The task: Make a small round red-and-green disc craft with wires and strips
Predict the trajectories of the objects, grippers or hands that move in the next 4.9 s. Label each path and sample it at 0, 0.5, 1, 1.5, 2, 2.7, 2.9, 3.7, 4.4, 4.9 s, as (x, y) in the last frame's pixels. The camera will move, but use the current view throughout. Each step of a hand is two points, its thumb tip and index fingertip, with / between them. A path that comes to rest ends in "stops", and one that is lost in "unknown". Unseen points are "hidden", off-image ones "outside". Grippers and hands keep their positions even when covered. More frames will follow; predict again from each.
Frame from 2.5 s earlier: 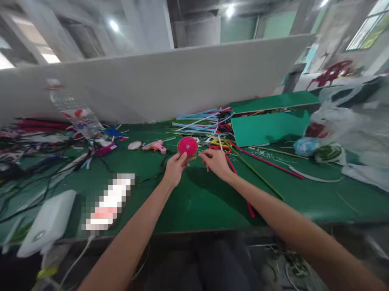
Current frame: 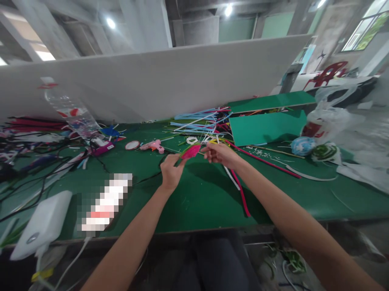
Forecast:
red-and-green disc with wire spokes: (191, 152) (185, 145) (187, 147) (191, 145) (191, 145) (188, 163) (190, 164) (193, 157) (198, 156) (198, 164)
left hand: (188, 160)/(184, 156) (190, 155)/(188, 151) (192, 157)/(190, 153) (184, 152)/(183, 152) (183, 151)/(183, 151) (189, 158)/(187, 158) (192, 160)/(189, 161) (194, 160)/(193, 163) (192, 158)/(190, 152) (197, 166)/(200, 161)
right hand: (206, 145)/(203, 152) (193, 159)/(198, 162) (196, 152)/(199, 155) (198, 150)/(201, 152) (199, 148)/(200, 151) (200, 162)/(193, 161) (199, 164)/(198, 163) (204, 155)/(204, 160) (207, 153)/(205, 157) (207, 163)/(208, 168)

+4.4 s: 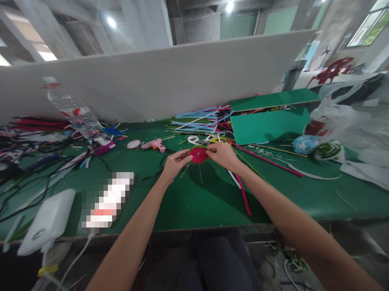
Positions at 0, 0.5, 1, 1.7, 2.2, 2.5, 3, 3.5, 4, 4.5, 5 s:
red-and-green disc with wire spokes: (199, 155) (200, 163) (195, 171) (205, 165) (202, 170) (202, 170) (199, 170) (200, 167) (192, 152) stops
left hand: (193, 157)/(192, 151) (198, 165)/(202, 159) (195, 161)/(196, 163) (195, 160)/(199, 158) (195, 161)/(197, 162) (197, 165)/(196, 165) (194, 164)/(193, 164) (195, 162)/(193, 162) (184, 152)/(182, 152) (187, 154)/(183, 155) (189, 154)/(185, 156)
right hand: (208, 151)/(207, 156) (208, 162)/(209, 167) (203, 164)/(205, 172) (203, 155)/(206, 158) (198, 159)/(200, 162) (198, 160)/(198, 162) (197, 161)/(197, 164) (203, 158)/(198, 158) (203, 153)/(200, 149) (201, 158)/(204, 153) (198, 162)/(199, 142)

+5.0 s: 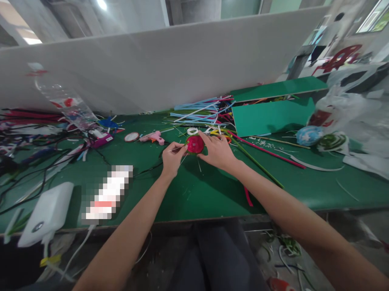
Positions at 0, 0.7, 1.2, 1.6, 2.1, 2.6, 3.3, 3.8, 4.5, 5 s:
red-and-green disc with wire spokes: (195, 145) (197, 147) (197, 154) (198, 155) (198, 155) (196, 156) (142, 155) (155, 159) (160, 163) (161, 163)
pink hot glue gun: (153, 137) (153, 137) (153, 137) (153, 137) (153, 137) (153, 137) (153, 137) (154, 133) (176, 136) (175, 140)
left hand: (188, 146)/(185, 148) (192, 150)/(189, 152) (195, 153)/(193, 154) (196, 154)/(194, 149) (195, 153)/(196, 153) (194, 153)/(195, 154) (131, 160)/(129, 160) (143, 162)/(141, 162) (150, 164)/(150, 165) (151, 164)/(150, 165)
right hand: (199, 154)/(199, 133) (196, 155)/(200, 138) (198, 149)/(197, 151) (198, 149)/(197, 152) (199, 147)/(198, 150) (197, 151)/(199, 154) (164, 133)/(171, 132) (155, 136)/(161, 133) (183, 144)/(189, 136) (183, 148)/(186, 142)

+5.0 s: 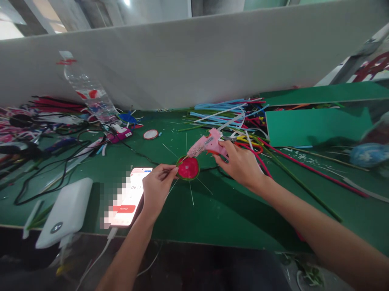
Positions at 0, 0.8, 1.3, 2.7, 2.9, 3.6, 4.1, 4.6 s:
red-and-green disc with wire spokes: (188, 168) (190, 169) (190, 170) (190, 170) (190, 170) (156, 152) (176, 158) (241, 178)
pink hot glue gun: (208, 144) (207, 146) (207, 146) (208, 146) (209, 145) (185, 133) (175, 139) (175, 139)
thin wooden stick: (235, 154) (235, 154) (235, 154) (235, 154) (235, 154) (235, 154) (240, 150) (245, 146)
left hand: (178, 169)/(176, 169) (181, 168)/(178, 168) (181, 169)/(178, 168) (181, 170)/(178, 168) (182, 169)/(179, 168) (149, 160)/(145, 161) (166, 163)/(162, 163) (233, 171)/(229, 171)
right hand: (217, 154)/(219, 147) (216, 156)/(219, 149) (216, 156)/(219, 149) (217, 156)/(220, 150) (218, 155)/(220, 148) (187, 138)/(195, 135) (214, 144)/(216, 147) (247, 152)/(243, 152)

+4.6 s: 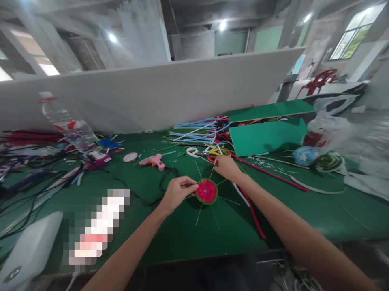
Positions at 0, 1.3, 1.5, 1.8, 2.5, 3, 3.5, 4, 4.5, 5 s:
thin wooden stick: (211, 162) (193, 181) (193, 180) (195, 179) (203, 176) stops
right hand: (216, 166)/(214, 166) (202, 179)/(200, 180) (202, 178)/(201, 179) (204, 177)/(202, 178) (208, 174)/(212, 174) stops

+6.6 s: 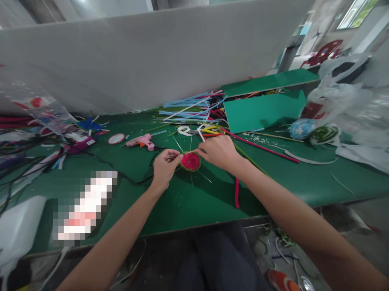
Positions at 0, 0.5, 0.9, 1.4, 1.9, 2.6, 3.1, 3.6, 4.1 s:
thin wooden stick: (192, 151) (192, 151) (191, 150) (191, 145) (194, 158) (192, 153) (191, 143) (192, 156) (187, 143)
right hand: (198, 149)/(204, 152) (199, 147)/(204, 150) (199, 147)/(205, 150) (198, 143)/(204, 148) (199, 154)/(202, 154) (200, 151)/(201, 153) (197, 143)/(200, 149) (200, 153)/(200, 155) (193, 150)/(194, 148)

